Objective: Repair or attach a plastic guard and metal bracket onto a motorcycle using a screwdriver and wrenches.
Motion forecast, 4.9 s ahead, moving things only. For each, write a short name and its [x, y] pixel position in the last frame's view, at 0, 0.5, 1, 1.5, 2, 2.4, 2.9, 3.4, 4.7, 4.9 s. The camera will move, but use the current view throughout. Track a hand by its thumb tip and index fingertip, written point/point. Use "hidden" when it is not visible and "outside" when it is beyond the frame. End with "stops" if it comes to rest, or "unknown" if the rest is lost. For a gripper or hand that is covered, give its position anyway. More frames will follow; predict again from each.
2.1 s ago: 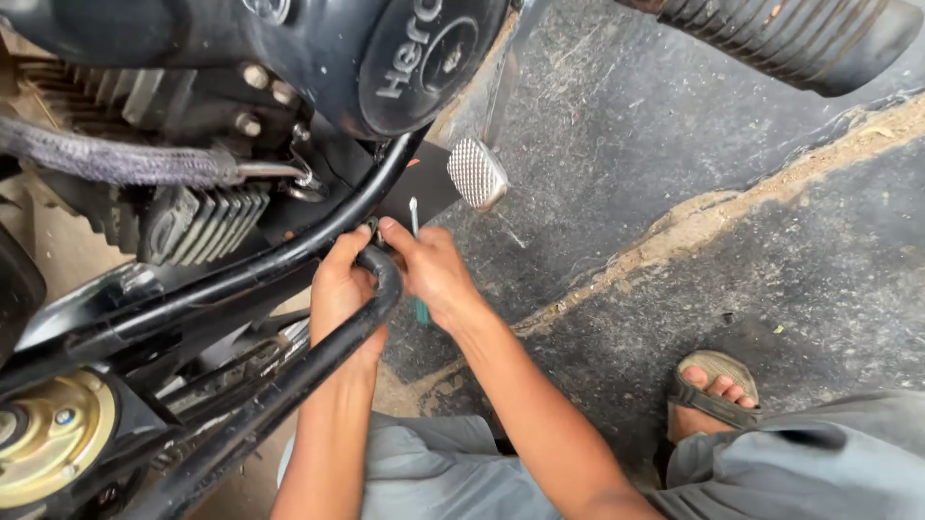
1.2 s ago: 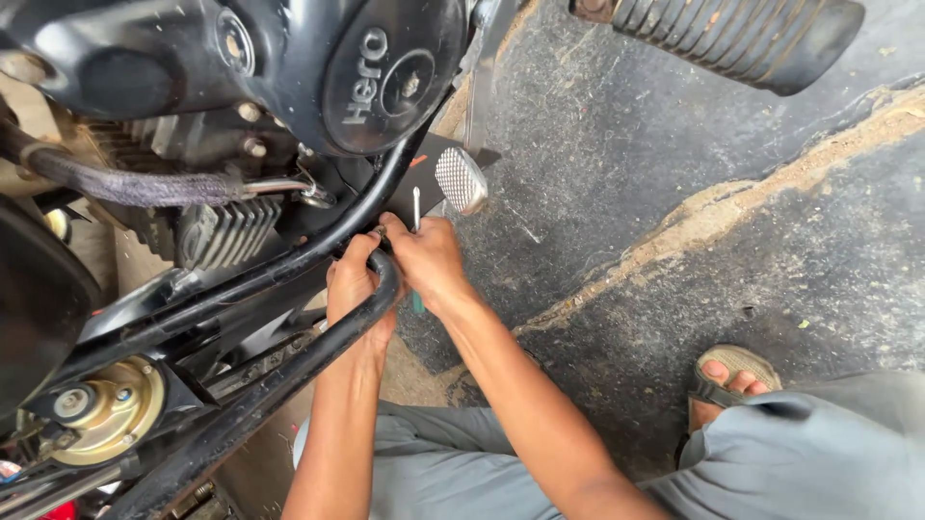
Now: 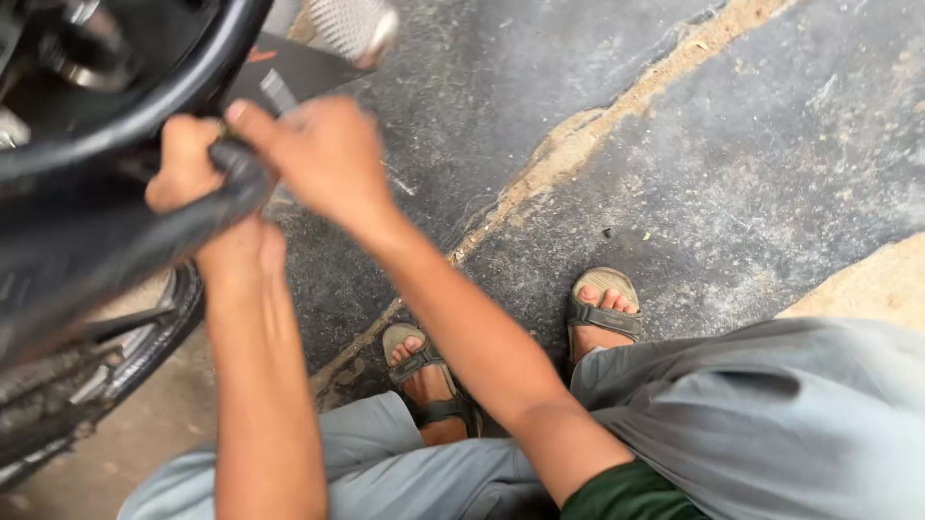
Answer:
green-handled screwdriver: [286, 104] [334, 129] hidden hidden hidden [426, 136] [332, 301] [357, 253] [310, 277] [316, 248]
black plastic guard sheet: [296, 75] [200, 13] outside outside outside [226, 36] stops
brass-coloured metal clamp bracket: [221, 133] hidden hidden hidden hidden [88, 261] stops
left hand: [195, 117]/[219, 137] [167, 39]/[250, 76] outside/[266, 46] outside/[274, 43] outside/[291, 25] [219, 192]/[292, 195] [251, 303]/[274, 288] [316, 273]/[343, 279] [289, 279]/[312, 286] [307, 265]/[322, 279]
right hand: [233, 110]/[275, 155] [220, 56]/[241, 75] [191, 98]/[193, 88] [218, 48]/[231, 46] outside [326, 151]/[340, 153] [31, 228]/[25, 216] outside [106, 184]/[85, 181] [66, 172]/[36, 165]

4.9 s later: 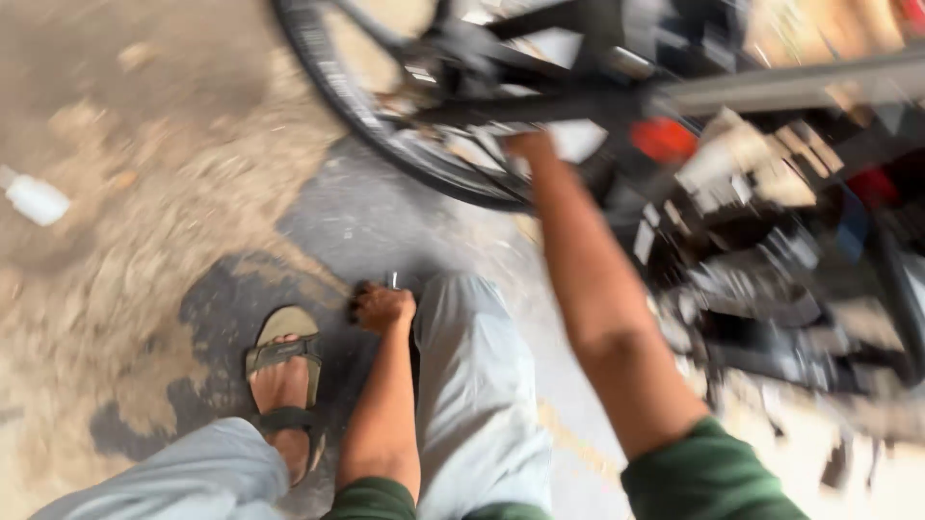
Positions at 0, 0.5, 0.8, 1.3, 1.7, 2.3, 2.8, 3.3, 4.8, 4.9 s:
green-handled screwdriver: [393, 283] [514, 364] [580, 353] [598, 383] [612, 406] [632, 439] stops
black plastic guard sheet: [588, 290] [588, 290] [567, 293] [556, 244] [577, 257] [578, 260] [571, 263] [572, 260] [588, 270] [591, 269]
brass-coloured metal clamp bracket: [649, 359] [649, 359] [652, 352] [656, 341] [659, 334] [650, 334] [648, 338] [663, 350] [676, 359] [675, 357]
left hand: [394, 288]/[368, 293] [589, 304]/[556, 307] [622, 318]/[597, 323] [628, 317]/[612, 318] [620, 307]/[610, 317] [621, 312]/[615, 323] [616, 318]/[608, 322] [614, 316]/[609, 324] [636, 332]/[626, 326] [638, 332]/[628, 324]
right hand: [486, 136]/[491, 118] [581, 407]/[581, 399] [585, 344]/[569, 335] [527, 308]/[532, 305] [586, 339]/[563, 335] [608, 322]/[599, 320] [611, 360]/[614, 355] [629, 349]/[641, 340] [643, 346]/[649, 343] [641, 343]/[647, 340]

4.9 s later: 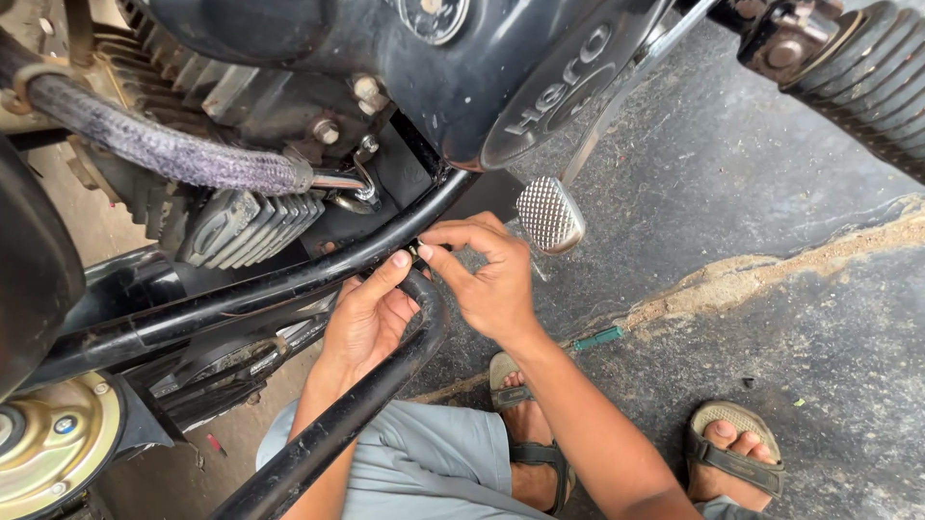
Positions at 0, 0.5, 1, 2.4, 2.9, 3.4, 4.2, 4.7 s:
right hand: [424, 250]/[425, 235] [418, 248]/[427, 238] [411, 250]/[411, 236] stops

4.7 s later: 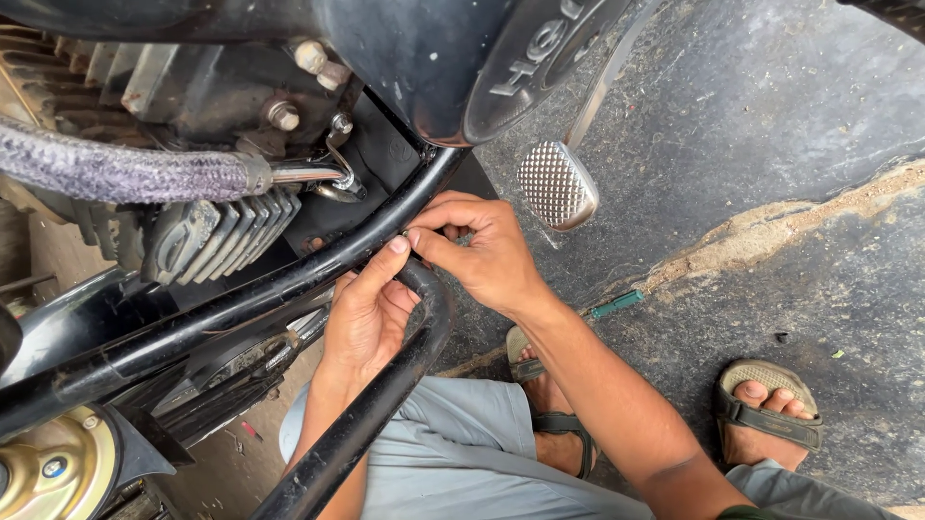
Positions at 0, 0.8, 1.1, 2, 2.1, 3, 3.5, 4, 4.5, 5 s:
black plastic guard sheet: [344, 220] [343, 216] [345, 215] [425, 181] [444, 158] [418, 124] [447, 104] [519, 56] [400, 174] [400, 174]
brass-coloured metal clamp bracket: [406, 238] [409, 237] [400, 250] [311, 340] [311, 340] [311, 340] [311, 340] [311, 340] [313, 336] [316, 323]
left hand: [399, 244]/[407, 231] [399, 237]/[408, 225] [393, 248]/[423, 265] [371, 145]/[370, 104] [342, 72]/[338, 31] outside outside outside [410, 213]/[469, 240] [414, 205]/[444, 182]
right hand: [414, 240]/[407, 233] [434, 238]/[423, 228] [418, 267]/[403, 229] [408, 237]/[423, 213] [409, 234]/[425, 213] [438, 189]/[454, 152] [418, 195]/[435, 161] [411, 229]/[422, 200] [477, 274]/[500, 294] [437, 246]/[431, 158]

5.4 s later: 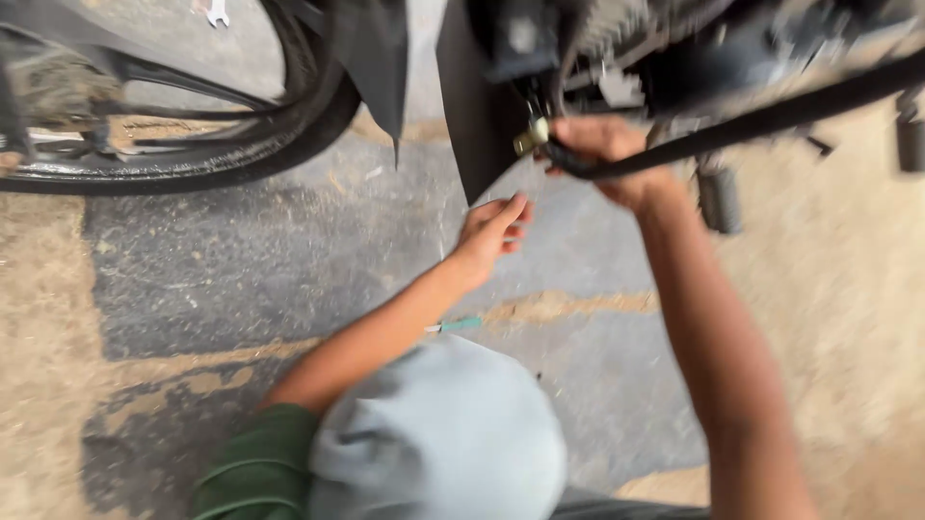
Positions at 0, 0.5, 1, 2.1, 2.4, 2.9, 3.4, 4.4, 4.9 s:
green-handled screwdriver: [449, 326] [488, 319] [493, 251] [490, 128] [501, 131] [527, 148] [542, 140] [525, 144] [529, 135]
brass-coloured metal clamp bracket: [532, 136] [591, 136] [586, 114] [558, 107] [560, 109] [561, 116] [567, 117] [579, 114] [576, 119]
left hand: [515, 203]/[523, 216] [470, 338]/[461, 324] [467, 261]/[463, 245] [436, 166]/[439, 162] [446, 162]/[443, 166] [471, 178]/[459, 164] [478, 172]/[474, 149] [470, 143]/[463, 172] [473, 136]/[474, 138]
right hand: [562, 128]/[539, 135] [554, 124]/[538, 139] [553, 119]/[532, 135] [543, 118]/[525, 137] [541, 118]/[523, 138] [535, 124]/[518, 141] [534, 121]/[518, 139] stops

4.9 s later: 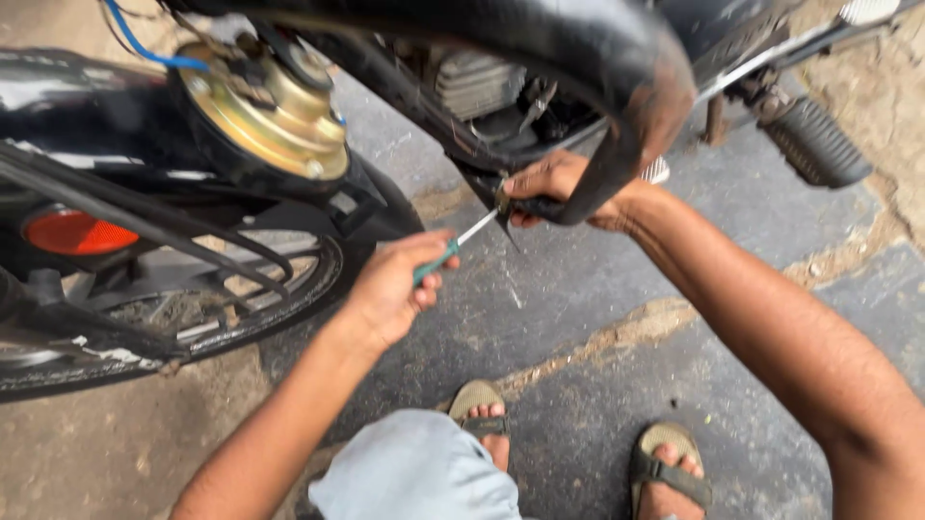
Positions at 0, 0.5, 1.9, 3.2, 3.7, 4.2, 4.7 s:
green-handled screwdriver: [452, 248] [455, 246] [461, 256] [458, 254] [449, 262] [446, 243] [456, 269]
left hand: [447, 237]/[459, 231] [456, 258]/[448, 246] [459, 264]/[453, 246] [463, 255]/[453, 281] [462, 256]/[453, 240] [454, 240]/[435, 225] [444, 265]/[464, 280]
right hand: [508, 187]/[503, 203] [504, 189]/[502, 210] [498, 194]/[496, 214] [494, 198]/[493, 207] [493, 192]/[491, 168] [495, 184]/[479, 168] [501, 197]/[485, 190]

